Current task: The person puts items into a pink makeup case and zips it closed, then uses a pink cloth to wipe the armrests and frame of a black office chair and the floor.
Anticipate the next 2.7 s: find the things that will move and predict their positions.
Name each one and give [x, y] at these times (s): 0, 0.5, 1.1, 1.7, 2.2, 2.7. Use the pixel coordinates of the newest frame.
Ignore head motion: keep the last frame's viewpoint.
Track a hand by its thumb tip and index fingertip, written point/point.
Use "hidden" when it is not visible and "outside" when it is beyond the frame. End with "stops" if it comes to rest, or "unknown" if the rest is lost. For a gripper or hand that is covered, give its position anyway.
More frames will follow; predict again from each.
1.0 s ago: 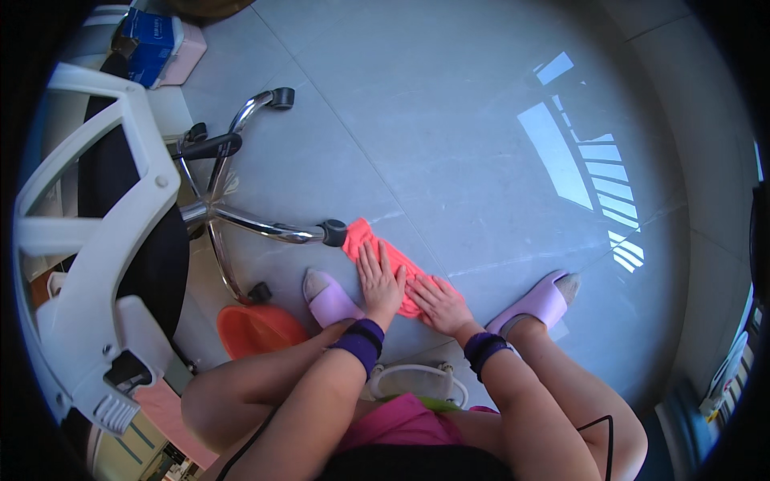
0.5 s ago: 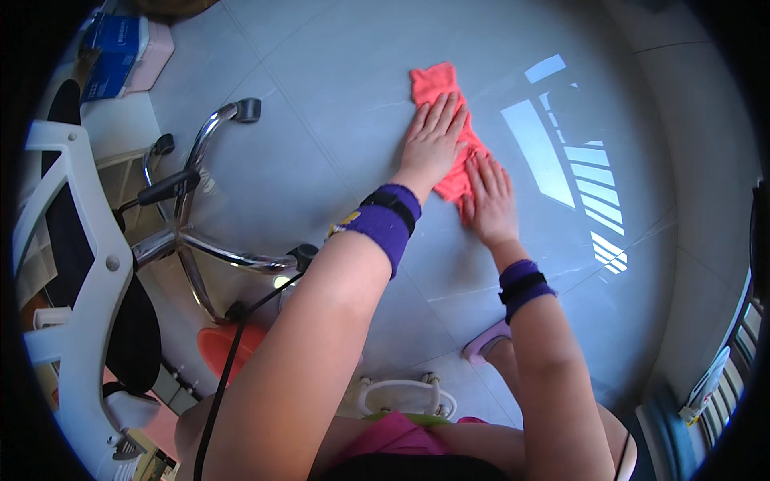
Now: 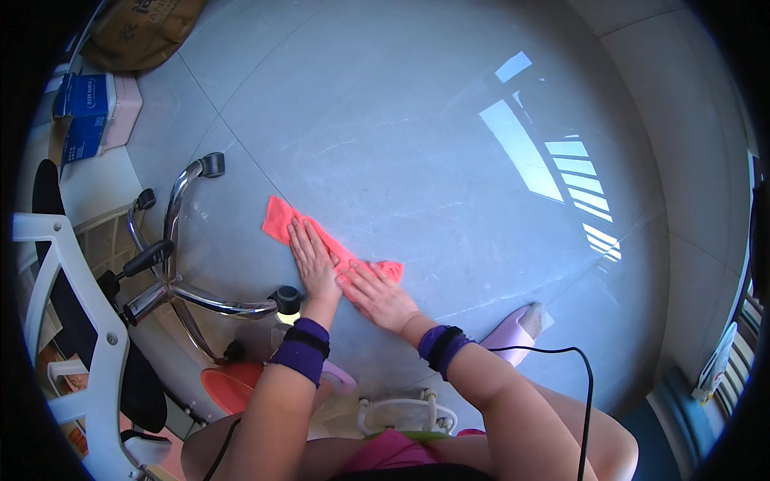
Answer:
pink cleaning cloth: [330, 249] [454, 115] [338, 211] [409, 271] [391, 299] [449, 257]
left hand: [332, 244]/[305, 216] [447, 122]/[432, 84] [335, 199]/[301, 181] [392, 282]/[392, 269] [359, 319]/[355, 302] [396, 261]/[402, 244]
right hand: [359, 303]/[341, 272] [477, 153]/[490, 118] [371, 249]/[364, 216] [434, 282]/[427, 258] [437, 290]/[417, 271] [488, 263]/[482, 241]

